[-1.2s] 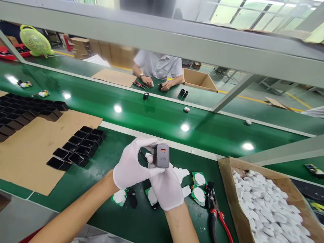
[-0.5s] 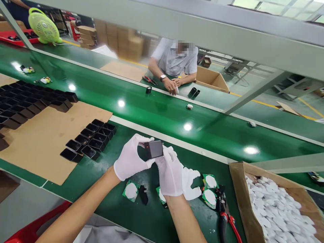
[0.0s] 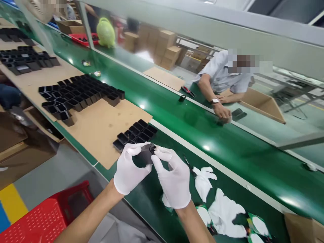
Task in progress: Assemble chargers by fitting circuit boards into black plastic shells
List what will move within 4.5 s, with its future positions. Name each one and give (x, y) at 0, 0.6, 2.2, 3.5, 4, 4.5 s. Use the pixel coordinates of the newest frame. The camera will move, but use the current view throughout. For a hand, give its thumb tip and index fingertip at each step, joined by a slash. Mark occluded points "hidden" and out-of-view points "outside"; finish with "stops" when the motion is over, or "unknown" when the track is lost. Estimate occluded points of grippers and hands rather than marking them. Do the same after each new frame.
assembled black charger: (147, 154) (84, 130) (200, 150) (216, 153) stops
left hand: (147, 158)/(143, 151) (62, 158)/(58, 152) (195, 157)/(195, 139) (215, 189)/(212, 193) (213, 194)/(217, 197) (207, 206)/(211, 212)
right hand: (155, 156)/(152, 153) (93, 135)/(92, 130) (199, 139)/(198, 138) (226, 205)/(229, 179) unknown

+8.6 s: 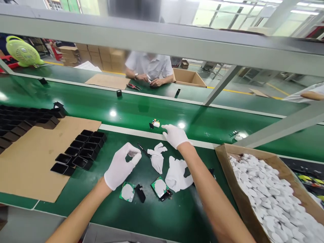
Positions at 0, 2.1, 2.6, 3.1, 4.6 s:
black plastic charger shell: (82, 163) (82, 163) (82, 166) (82, 169) (148, 167)
circuit board with white pad and black plug cap: (239, 136) hidden hidden (126, 166) (188, 184)

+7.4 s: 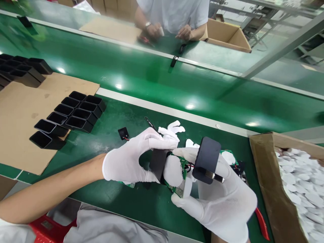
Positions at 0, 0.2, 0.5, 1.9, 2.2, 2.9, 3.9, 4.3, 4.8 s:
black plastic charger shell: (159, 165) (159, 165) (158, 164) (159, 165) (163, 166) (157, 167) (157, 166) (132, 176) outside
circuit board with white pad and black plug cap: (176, 173) (175, 173) (175, 171) hidden (186, 182) (172, 173) (167, 171) (143, 178) outside
left hand: (168, 181)/(181, 151) (167, 178)/(180, 150) (164, 176)/(178, 149) (163, 173)/(178, 151) (163, 175)/(177, 152) (162, 175)/(176, 152) (165, 178)/(171, 156) (147, 196)/(137, 154) outside/(2, 184)
right hand: (166, 188)/(184, 157) (167, 186)/(181, 164) (168, 187)/(181, 166) unknown

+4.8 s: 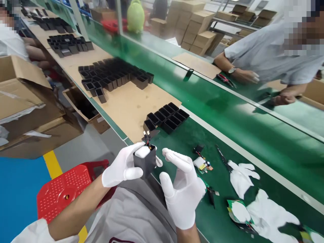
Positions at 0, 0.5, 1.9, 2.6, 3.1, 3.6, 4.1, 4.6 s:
black plastic charger shell: (145, 161) (136, 152) (140, 167) (131, 148) (129, 135) (130, 133) stops
circuit board with white pad and black plug cap: (144, 152) (142, 150) (145, 166) (136, 144) (133, 129) stops
left hand: (147, 175)/(155, 153) (140, 158)/(136, 139) (144, 180)/(147, 154) (134, 151)/(132, 138) (133, 132)/(129, 128) (133, 132)/(131, 128) (136, 135)/(132, 130) (136, 133)/(132, 129)
right hand: (160, 168)/(165, 155) (151, 155)/(153, 140) (150, 166)/(155, 149) (136, 149)/(134, 143) (132, 132)/(130, 129) (135, 132)/(132, 127) (132, 135)/(132, 128) (134, 131)/(133, 131)

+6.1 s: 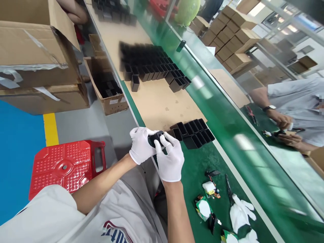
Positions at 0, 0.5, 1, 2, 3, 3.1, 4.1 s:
black plastic charger shell: (154, 140) (161, 142) (173, 145) (163, 134) (153, 138) (153, 137) (161, 137)
circuit board with white pad and black plug cap: (159, 136) hidden hidden (168, 131) (158, 135) (159, 133) (163, 134)
left hand: (158, 140)/(154, 134) (154, 156)/(146, 135) (170, 154)/(171, 135) (160, 136)/(163, 125) (155, 139)/(156, 130) (156, 140)/(156, 130) (154, 147)/(151, 118)

